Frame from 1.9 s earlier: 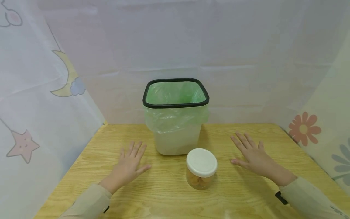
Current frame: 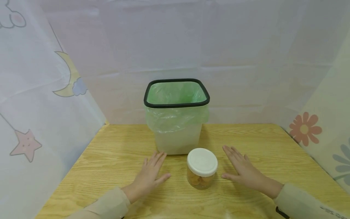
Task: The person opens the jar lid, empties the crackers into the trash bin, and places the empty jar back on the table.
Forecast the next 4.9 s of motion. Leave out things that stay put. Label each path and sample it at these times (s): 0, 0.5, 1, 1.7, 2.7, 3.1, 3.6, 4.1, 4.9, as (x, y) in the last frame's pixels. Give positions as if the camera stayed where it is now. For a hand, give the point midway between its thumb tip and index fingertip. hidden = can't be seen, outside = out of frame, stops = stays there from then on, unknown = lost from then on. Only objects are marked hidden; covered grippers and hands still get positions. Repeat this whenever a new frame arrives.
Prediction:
right hand: (226, 161) (224, 163) (223, 165) (220, 166) (215, 169) (214, 169) (213, 170) stops

